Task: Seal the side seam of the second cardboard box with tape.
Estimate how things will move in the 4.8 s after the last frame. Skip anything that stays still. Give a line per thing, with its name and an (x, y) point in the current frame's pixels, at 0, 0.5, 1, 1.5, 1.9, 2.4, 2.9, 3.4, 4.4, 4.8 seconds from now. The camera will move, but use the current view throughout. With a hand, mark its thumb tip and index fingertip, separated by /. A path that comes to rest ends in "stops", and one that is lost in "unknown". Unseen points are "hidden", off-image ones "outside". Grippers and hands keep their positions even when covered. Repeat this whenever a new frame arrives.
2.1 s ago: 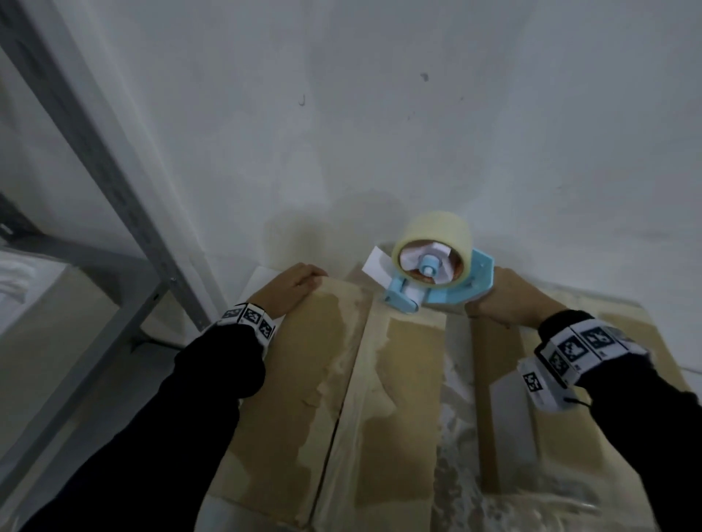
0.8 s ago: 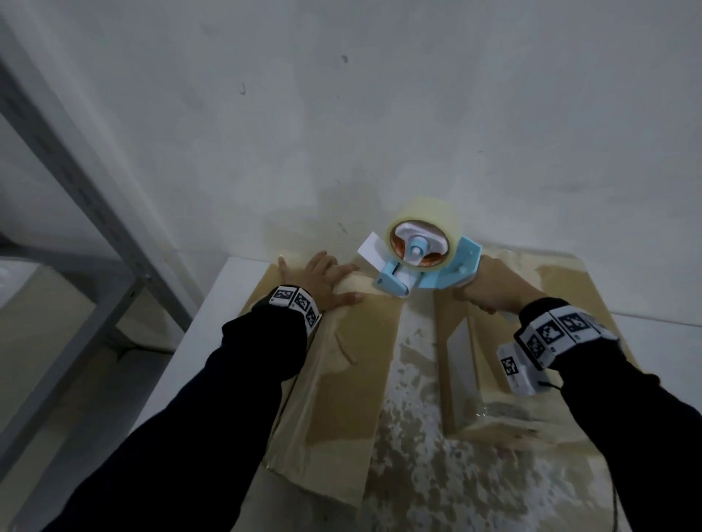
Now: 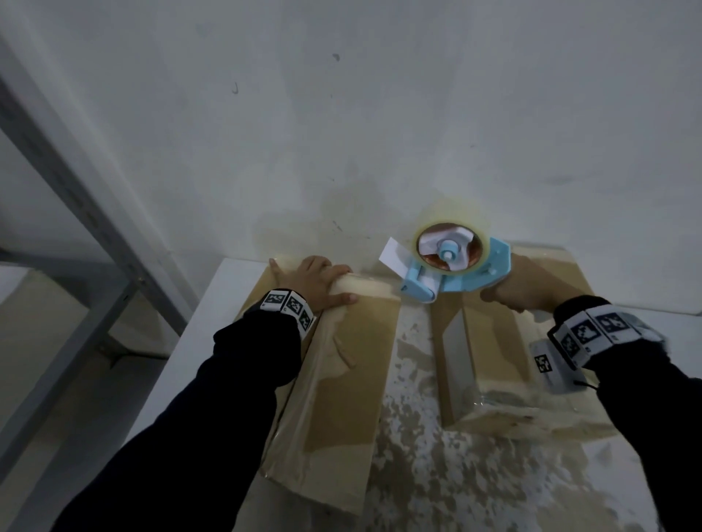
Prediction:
blue tape dispenser with tape roll: (449, 257) (437, 264) (417, 274) (420, 282) (425, 280) (440, 285) (437, 290) (451, 315) (430, 319) (430, 323)
brown cardboard box with white label: (310, 378) (301, 375) (262, 347) (261, 348) (261, 348) (261, 348) (261, 348) (267, 331) stops
left hand: (357, 295)/(348, 270) (410, 337)/(369, 270) (374, 335)/(357, 276) (376, 340)/(379, 287) (375, 340)/(378, 287) (375, 338)/(378, 286) (374, 339)/(380, 291) (372, 337)/(377, 292) (370, 340)/(373, 291) (371, 340)/(367, 290)
right hand: (490, 294)/(495, 289) (489, 303)/(491, 297) (463, 320)/(463, 313) (462, 316)/(464, 318) (460, 326)/(464, 326) (453, 353)/(458, 344) (458, 354)/(456, 347) (481, 372)/(488, 378) (433, 365)/(443, 363) (435, 371)/(445, 375)

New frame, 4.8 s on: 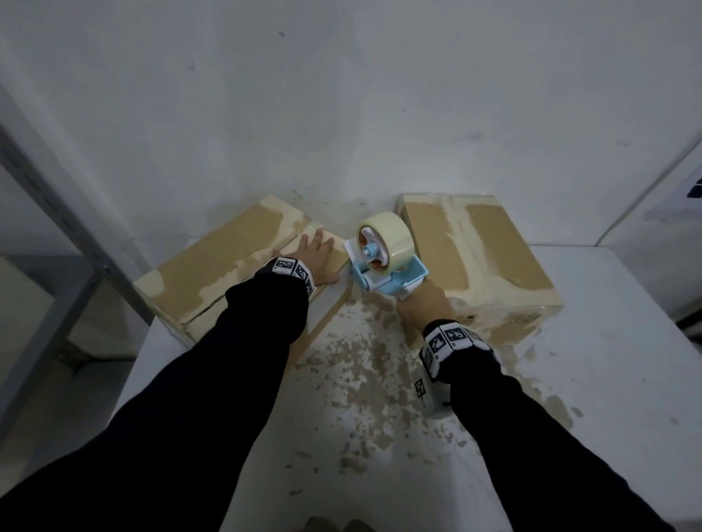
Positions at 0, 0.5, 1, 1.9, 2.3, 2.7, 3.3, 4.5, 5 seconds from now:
blue tape dispenser with tape roll: (385, 259) (383, 263) (397, 276) (353, 220) (311, 215) (293, 226) (269, 253) (245, 294) (248, 298)
brown cardboard box with white label: (245, 281) (245, 281) (231, 294) (304, 294) stops
left hand: (338, 279)/(330, 241) (331, 278)/(319, 243) (281, 234)/(271, 219) (240, 308)/(214, 338) (229, 246)/(254, 263) (213, 271)/(225, 265) (204, 304)/(220, 294) (218, 361)/(184, 357) (229, 364)/(210, 363)
right hand: (393, 296)/(402, 300) (409, 300)/(410, 302) (410, 319)/(414, 324) (341, 288)/(357, 279) (301, 291)/(314, 282) (291, 299)/(305, 293) (274, 327)/(279, 317) (290, 350)/(289, 343) (294, 350)/(292, 345)

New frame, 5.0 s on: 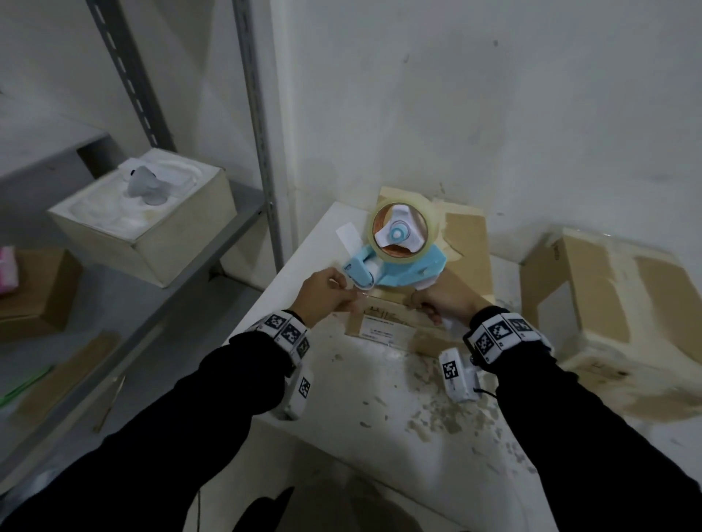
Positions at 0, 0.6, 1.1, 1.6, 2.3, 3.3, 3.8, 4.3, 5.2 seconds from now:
blue tape dispenser with tape roll: (396, 248) (396, 246) (400, 251) (399, 258) (408, 263) (438, 269) (487, 266) (485, 259) (530, 294)
left hand: (360, 295)/(348, 288) (346, 290)/(335, 273) (351, 291)/(350, 279) (359, 296)/(352, 293) (356, 293)/(357, 285) (379, 288)/(377, 283) (382, 271)/(379, 264) (431, 301)/(420, 287) (426, 285)/(431, 270)
right hand: (415, 304)/(417, 298) (423, 301)/(424, 295) (420, 303)/(421, 299) (420, 308)/(422, 302) (435, 306)/(429, 302) (466, 312)/(465, 312) (510, 318)/(519, 315) (508, 311)/(516, 307) (552, 341)/(562, 337)

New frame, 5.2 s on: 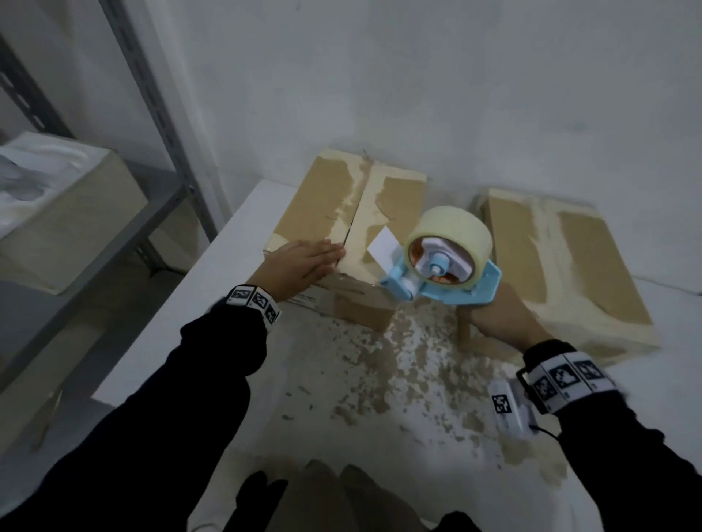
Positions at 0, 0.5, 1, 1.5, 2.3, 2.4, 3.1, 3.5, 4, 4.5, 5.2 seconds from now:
blue tape dispenser with tape roll: (441, 263) (449, 259) (471, 267) (471, 275) (487, 285) (486, 285) (465, 339) (482, 297) (488, 289) (509, 309) (677, 399)
left hand: (335, 264)/(345, 247) (373, 288)/(380, 265) (373, 285)/(386, 261) (373, 284)/(386, 259) (370, 274)/(377, 253) (381, 276)/(378, 255) (385, 262)/(389, 239) (407, 288)/(411, 273) (415, 283)/(409, 270) (405, 296)/(410, 275) (404, 300)/(415, 268)
right hand: (466, 311)/(470, 306) (470, 310)/(470, 302) (481, 312)/(479, 296) (480, 319)/(485, 312) (495, 332)/(501, 329) (494, 330)/(495, 325) (476, 384)/(477, 365) (472, 338)/(479, 339) (472, 335)/(482, 340) (477, 357)/(485, 354) (581, 405)/(573, 409)

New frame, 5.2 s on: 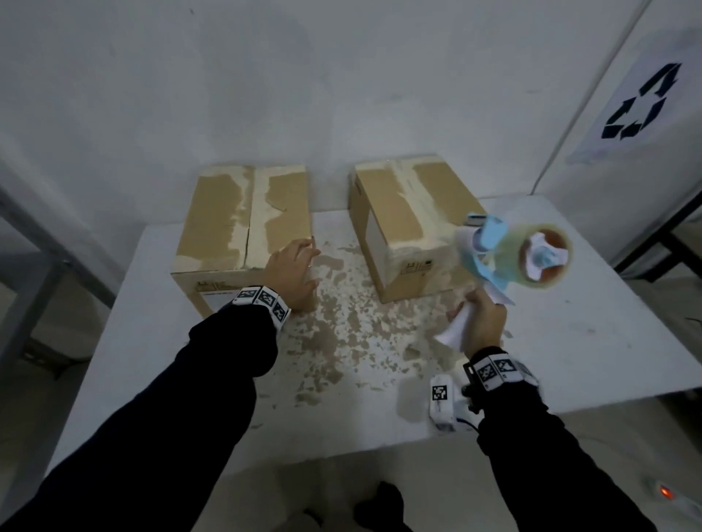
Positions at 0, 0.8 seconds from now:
blue tape dispenser with tape roll: (511, 263) (522, 290)
left hand: (316, 278)/(315, 249) (331, 279)/(321, 249)
right hand: (463, 297)/(460, 302) (487, 339)/(504, 315)

